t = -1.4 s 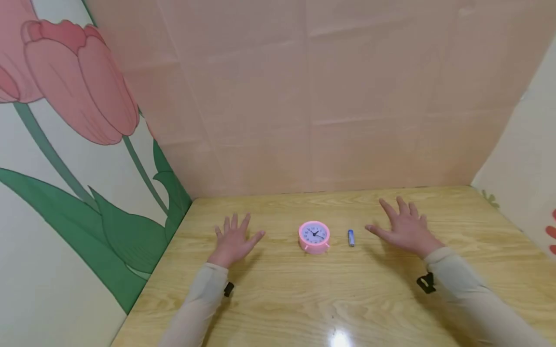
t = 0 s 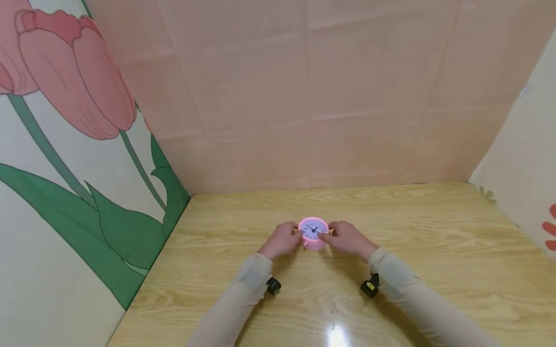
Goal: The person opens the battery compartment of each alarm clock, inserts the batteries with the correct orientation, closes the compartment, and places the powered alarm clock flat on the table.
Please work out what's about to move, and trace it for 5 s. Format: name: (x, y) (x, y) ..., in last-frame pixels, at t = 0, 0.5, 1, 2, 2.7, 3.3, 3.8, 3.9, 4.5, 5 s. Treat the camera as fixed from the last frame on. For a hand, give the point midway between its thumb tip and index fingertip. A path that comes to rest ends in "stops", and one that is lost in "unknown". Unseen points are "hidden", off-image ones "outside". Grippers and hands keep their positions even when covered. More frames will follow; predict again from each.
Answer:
pink alarm clock: (313, 232) (311, 229) (313, 224) (316, 224) (307, 222) (309, 225) stops
left hand: (312, 229) (310, 231) (314, 235) (323, 214) (315, 223) (314, 227) (311, 236) stops
right hand: (332, 235) (330, 233) (331, 222) (331, 222) (321, 227) (320, 236) (320, 239) (323, 236) stops

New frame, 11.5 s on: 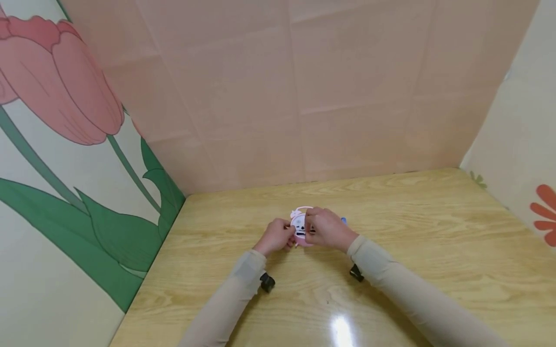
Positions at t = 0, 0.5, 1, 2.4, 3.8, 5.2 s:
blue battery: (343, 221) (343, 221) (343, 221) (344, 226) (324, 218) (301, 232)
white battery cover: (301, 230) (316, 225) (345, 214) hidden hidden (359, 222)
right hand: (319, 236) (333, 224) (364, 216) (356, 226) (329, 215) (310, 231)

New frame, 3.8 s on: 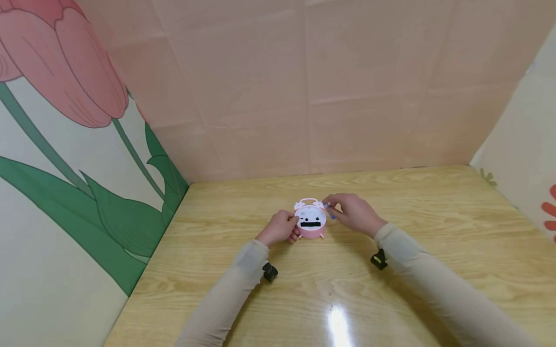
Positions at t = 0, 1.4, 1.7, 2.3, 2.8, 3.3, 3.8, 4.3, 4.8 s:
blue battery: (330, 211) (306, 224) (304, 224) (306, 225) stops
right hand: (335, 208) (315, 224) (313, 226) (313, 227) (313, 227) (317, 227) (324, 227) (335, 217) (369, 216)

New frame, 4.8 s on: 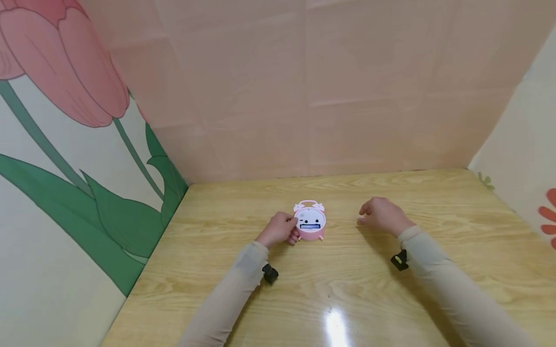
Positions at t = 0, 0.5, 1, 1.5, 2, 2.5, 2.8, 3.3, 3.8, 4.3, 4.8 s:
white battery cover: (361, 217) (365, 218) (365, 219) (363, 217) (339, 218) (309, 223) stops
right hand: (369, 218) (381, 223) (380, 223) (378, 219) (351, 222) (326, 229) stops

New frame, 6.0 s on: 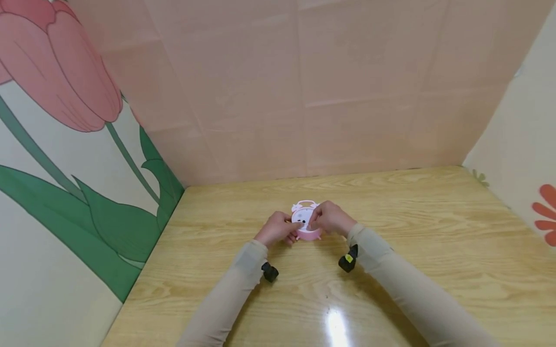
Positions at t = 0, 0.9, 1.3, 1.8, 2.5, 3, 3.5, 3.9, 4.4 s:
left hand: (311, 229) (313, 230) (307, 222) (305, 224) (309, 228) (316, 213) stops
right hand: (321, 228) (325, 226) (327, 225) (328, 222) (330, 213) (320, 216) (317, 216) (318, 216) (322, 223)

